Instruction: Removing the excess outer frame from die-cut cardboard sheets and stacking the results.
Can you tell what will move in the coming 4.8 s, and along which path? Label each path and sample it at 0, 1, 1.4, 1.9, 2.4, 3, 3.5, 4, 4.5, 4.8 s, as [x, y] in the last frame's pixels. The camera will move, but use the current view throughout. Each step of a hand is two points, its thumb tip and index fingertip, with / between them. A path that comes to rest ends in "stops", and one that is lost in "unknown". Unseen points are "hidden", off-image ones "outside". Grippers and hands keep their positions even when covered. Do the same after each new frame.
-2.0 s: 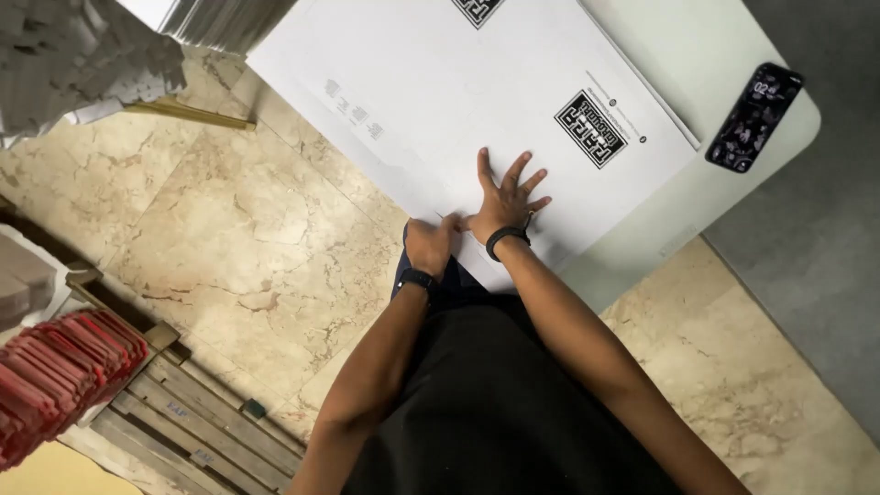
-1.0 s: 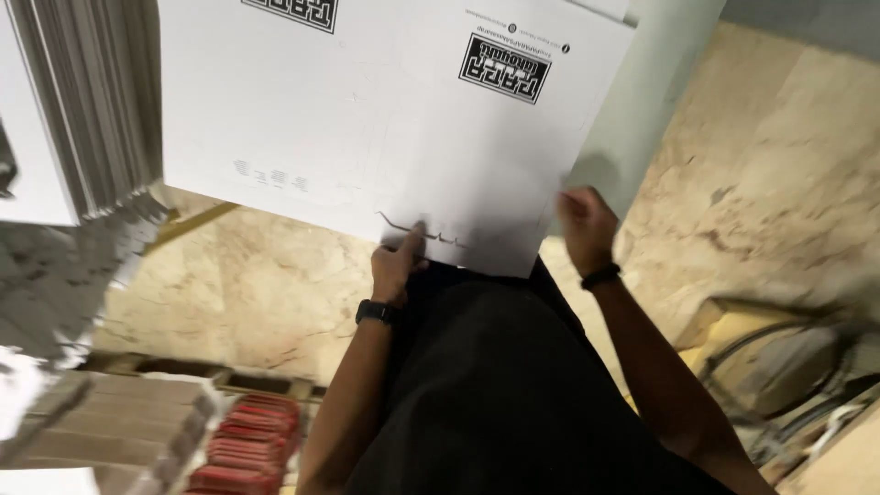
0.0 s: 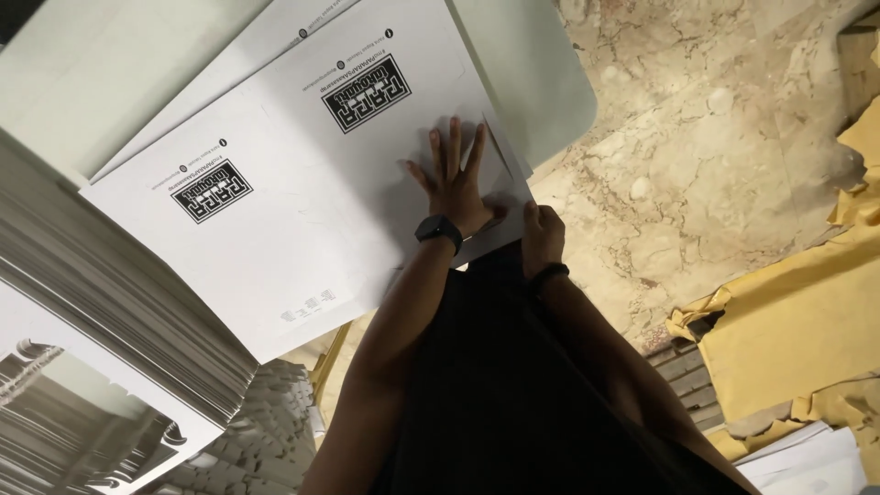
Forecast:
white printed die-cut cardboard sheets: [323, 172] [309, 178] [305, 191] stops
left hand: [493, 212]/[482, 125] [486, 161]/[434, 72] [484, 153]/[426, 71] [472, 98]/[368, 67] [473, 98]/[367, 68] [475, 96]/[368, 66] [466, 104]/[363, 64] stops
right hand: [530, 204]/[527, 215] [483, 139]/[503, 143] [487, 136]/[504, 144] [477, 98]/[492, 90] [482, 103]/[488, 92] outside outside outside outside outside

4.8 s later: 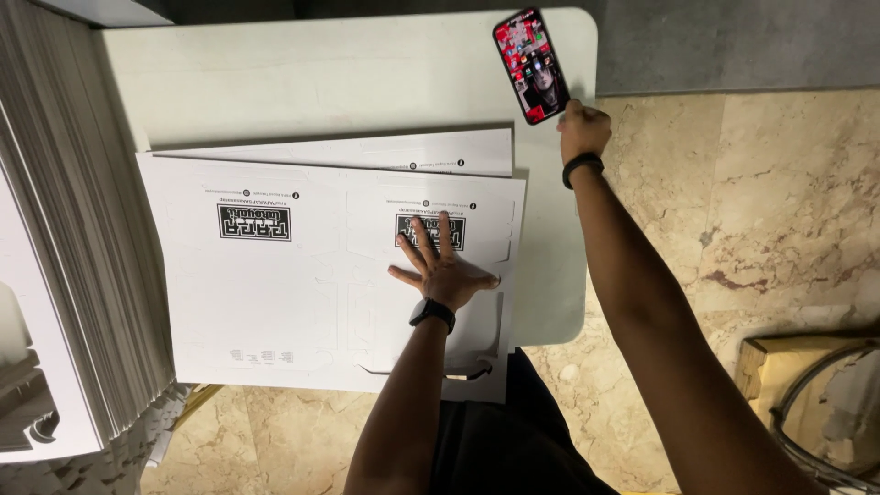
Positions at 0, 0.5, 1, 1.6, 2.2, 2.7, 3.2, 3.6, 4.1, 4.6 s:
right hand: [575, 108]/[560, 126] [528, 73]/[506, 36] [557, 82]/[542, 53] [523, 270]/[525, 262] [509, 272]/[518, 270] [508, 280]/[516, 279] [505, 281]/[513, 281] [511, 273]/[509, 280] [500, 270]/[497, 278] [500, 265]/[496, 271]

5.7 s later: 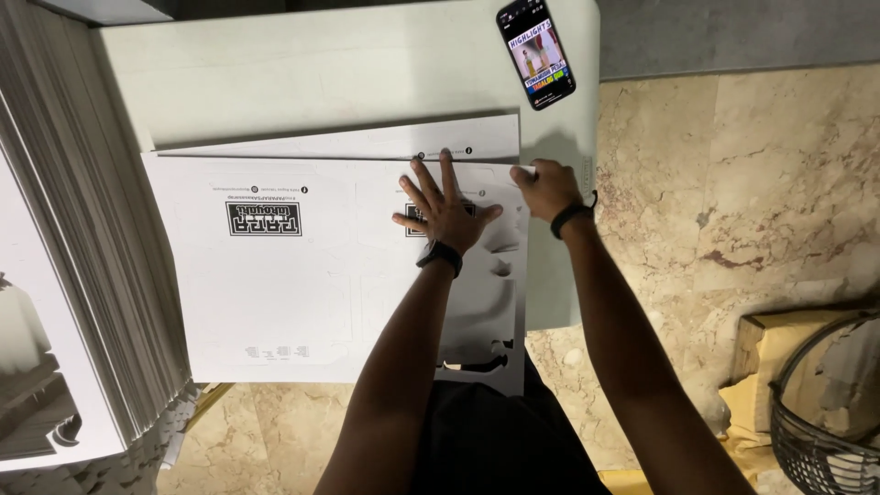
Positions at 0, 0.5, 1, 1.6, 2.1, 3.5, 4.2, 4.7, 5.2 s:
left hand: [498, 212]/[442, 153] [500, 197]/[428, 156] [464, 187]/[414, 155] [373, 189]/[358, 167] [380, 193]/[351, 182] [358, 214]/[353, 200] [210, 257]/[163, 240] [208, 274]/[180, 262] [200, 278]/[168, 277]
right hand: [516, 169]/[528, 190] [507, 171]/[520, 189] [443, 196]/[463, 208] [448, 268]/[491, 291] [526, 202]/[564, 202] [357, 245]/[379, 262] [361, 252]/[374, 266] [382, 269]/[389, 285] [386, 267]/[392, 284]

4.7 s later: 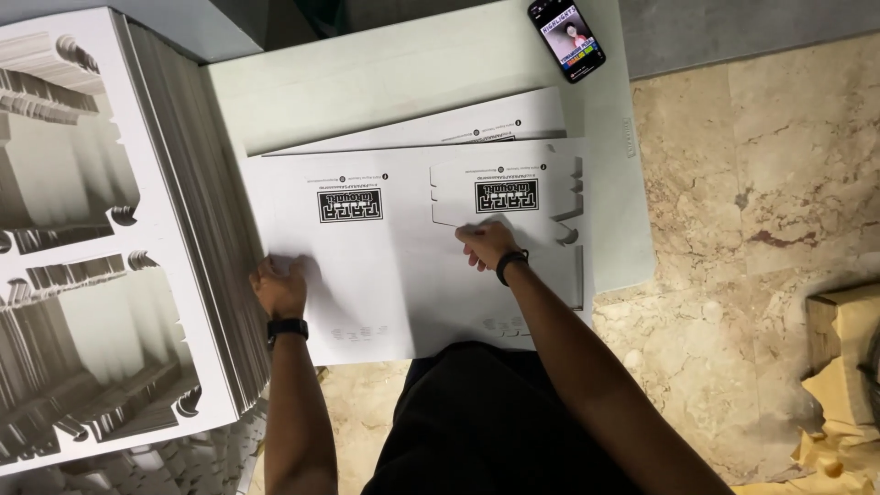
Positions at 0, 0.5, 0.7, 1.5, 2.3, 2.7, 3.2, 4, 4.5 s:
white printed die-cut cardboard sheets: [426, 253] [428, 249] [425, 253] [424, 258] [442, 268] [428, 261] stops
left hand: [295, 267]/[270, 259] [290, 269]/[262, 272] [280, 262]/[255, 267] [392, 301]/[368, 331] [354, 296]/[344, 331] [375, 350]/[374, 356] [399, 348]/[407, 355] [466, 326]/[447, 343] [469, 338]/[453, 348]
right hand: [458, 235]/[464, 253] [460, 234]/[466, 253] [457, 242]/[466, 258] [445, 248]/[461, 259] [447, 273]/[463, 287] [442, 277]/[458, 288] [445, 321]/[471, 328] [459, 340]/[487, 343] [455, 345]/[482, 344]

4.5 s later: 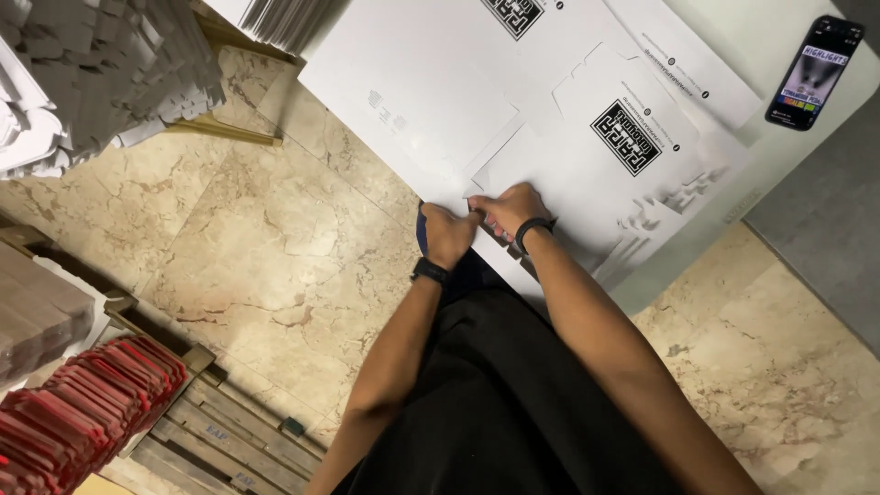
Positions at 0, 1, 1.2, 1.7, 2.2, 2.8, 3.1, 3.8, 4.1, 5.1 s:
white printed die-cut cardboard sheets: [523, 121] [533, 119] [519, 114] [521, 119] [524, 114] [528, 115] [530, 98] [563, 94] [545, 106] [548, 98]
left hand: [477, 213]/[450, 209] [475, 166]/[452, 212] [423, 165]/[420, 202] [424, 84]/[410, 100] outside outside outside [535, 83]/[496, 71] outside outside
right hand: [471, 202]/[488, 225] [500, 224]/[496, 222] [482, 210]/[491, 225] [557, 116]/[542, 141] [562, 106]/[548, 131] [563, 106]/[546, 131] [562, 110]/[545, 136] [565, 109]/[549, 129] [556, 111]/[539, 135] [547, 121]/[540, 140]

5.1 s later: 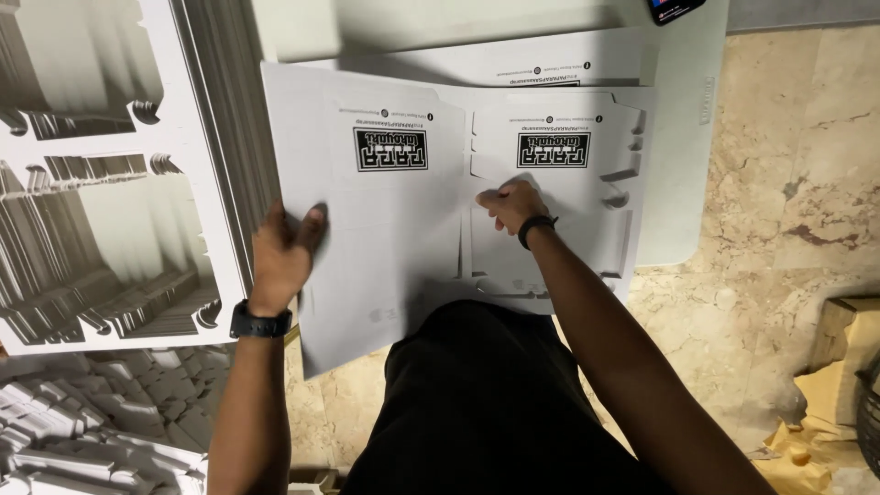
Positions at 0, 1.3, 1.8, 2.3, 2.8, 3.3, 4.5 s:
white printed die-cut cardboard sheets: [465, 203] [462, 202] [462, 199] [464, 204] [468, 204] [462, 197] [458, 163]
left hand: [315, 207]/[304, 209] [307, 212]/[278, 202] [416, 190]/[384, 152] [497, 196]/[447, 142] [491, 133]/[471, 75] [479, 123]/[470, 101] [457, 148]/[458, 137]
right hand: [482, 201]/[489, 214] [492, 196]/[497, 214] [615, 206]/[630, 195] [614, 227]/[638, 215] [502, 180]/[502, 199] [485, 162]/[495, 195] [485, 200]/[500, 214]

